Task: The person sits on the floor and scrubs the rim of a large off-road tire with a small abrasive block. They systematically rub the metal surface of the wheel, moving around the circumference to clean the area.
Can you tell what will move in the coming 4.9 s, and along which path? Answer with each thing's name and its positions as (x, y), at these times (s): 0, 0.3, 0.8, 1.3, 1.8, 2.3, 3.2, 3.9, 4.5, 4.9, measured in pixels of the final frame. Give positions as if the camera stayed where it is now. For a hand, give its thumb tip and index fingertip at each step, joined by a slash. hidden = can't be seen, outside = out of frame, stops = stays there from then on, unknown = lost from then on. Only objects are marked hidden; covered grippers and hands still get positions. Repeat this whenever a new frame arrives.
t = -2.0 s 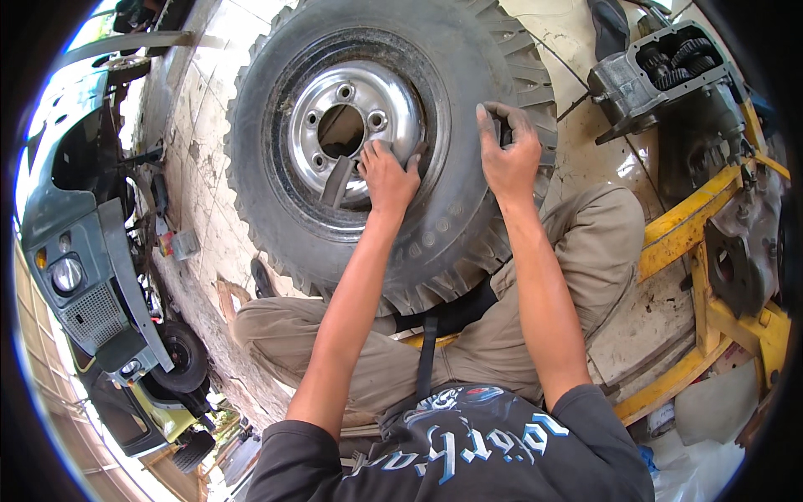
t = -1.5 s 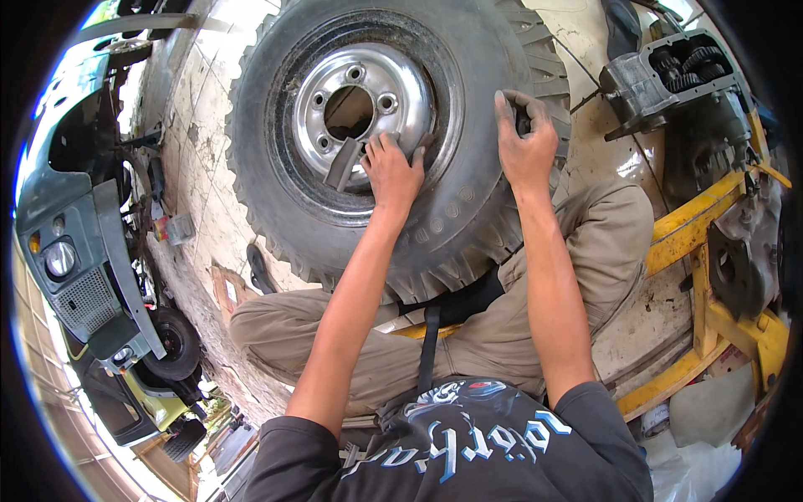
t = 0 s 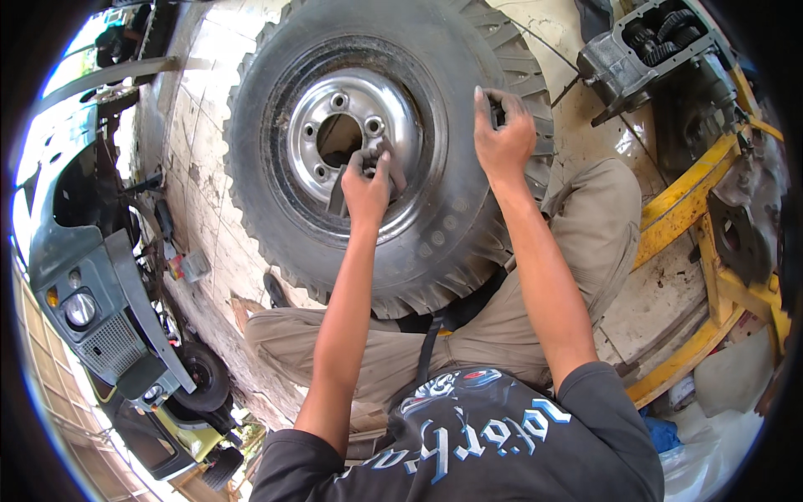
small piece of abrasive sandpaper: (393, 171) (386, 166) (425, 141) (430, 140) (419, 147) (404, 162) (408, 155) (390, 174) (403, 179) (425, 136)
left hand: (386, 155)/(380, 155) (371, 158)/(373, 152) (362, 128)/(368, 126) (326, 144)/(330, 139) (368, 111)/(354, 94) (400, 83)/(378, 68) (399, 86)/(379, 71) (400, 163)/(398, 164) (395, 170)/(399, 167) (303, 142)/(300, 140)
right hand: (476, 94)/(484, 97) (423, 121)/(439, 108) (427, 144)/(434, 141) (418, 153)/(438, 135) (400, 166)/(436, 138) (391, 181)/(429, 148) (395, 173)/(431, 141) (398, 222)/(409, 170) (395, 189)/(407, 177) (428, 141)/(431, 141)

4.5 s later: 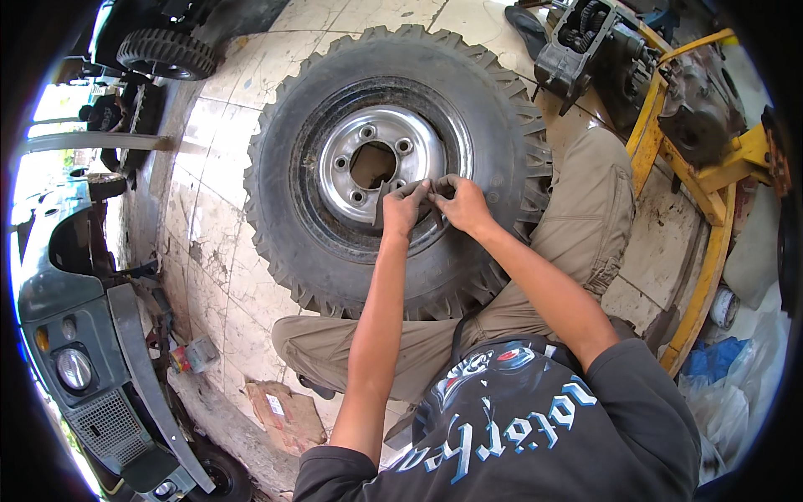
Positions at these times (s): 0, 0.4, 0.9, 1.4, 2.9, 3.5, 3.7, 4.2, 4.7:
small piece of abrasive sandpaper: (434, 190) (440, 157) (450, 156) (449, 157) (431, 159) (431, 170) (428, 175) (425, 187) (424, 194)
left hand: (426, 183)/(426, 184) (330, 181)/(324, 182) (341, 191)/(320, 190) (340, 193)/(320, 191) (437, 163)/(429, 159) (439, 174)/(407, 152) (437, 179)/(402, 164) (440, 188)/(408, 176) (437, 197)/(407, 184)
right hand: (432, 196)/(438, 186) (445, 159)/(445, 162) (451, 169)/(452, 160) (447, 171)/(449, 154) (476, 89)/(478, 92) (480, 83)/(482, 87) stops

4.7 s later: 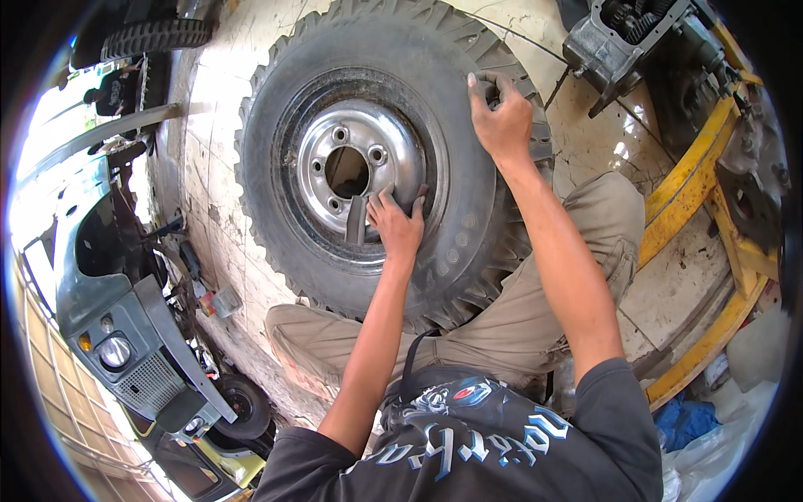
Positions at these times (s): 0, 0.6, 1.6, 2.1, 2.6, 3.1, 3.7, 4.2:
small piece of abrasive sandpaper: (406, 198) (406, 195) (409, 177) (404, 152) (407, 157) (404, 156) (408, 194) (407, 190)
left hand: (421, 201)/(388, 186) (419, 195)/(388, 184) (423, 178)/(384, 176) (414, 140)/(369, 149) (419, 153)/(374, 157) (414, 147)/(365, 152) (421, 189)/(378, 186) (420, 187)/(373, 184)

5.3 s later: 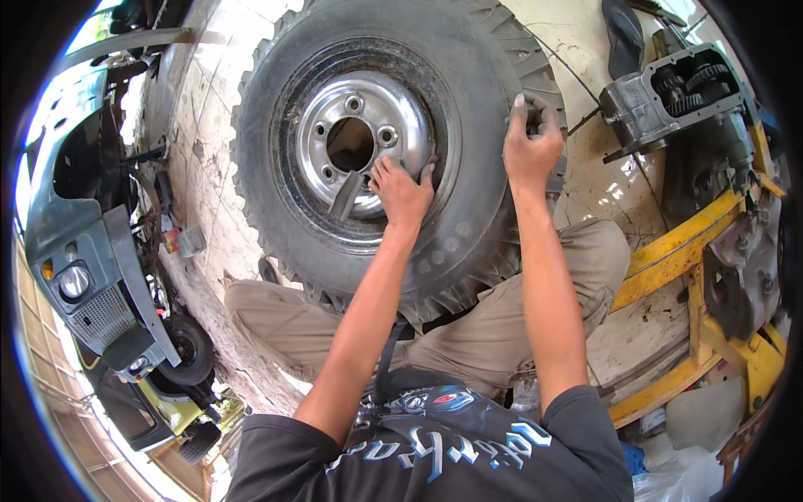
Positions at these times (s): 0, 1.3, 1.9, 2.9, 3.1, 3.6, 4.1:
small piece of abrasive sandpaper: (415, 164) (418, 159) (406, 182) (399, 184) (397, 187) (403, 184) (412, 170)
left hand: (431, 168)/(383, 156) (434, 157)/(397, 149) (424, 180)/(380, 169) (420, 187)/(385, 172) (417, 189)/(385, 175) (418, 184)/(383, 174) (429, 175)/(389, 162)
right hand: (518, 100)/(524, 98) (509, 103)/(537, 81) (509, 105)/(534, 85) (502, 104)/(527, 83) (497, 106)/(523, 86) (503, 99)/(524, 88) (503, 98)/(526, 87)

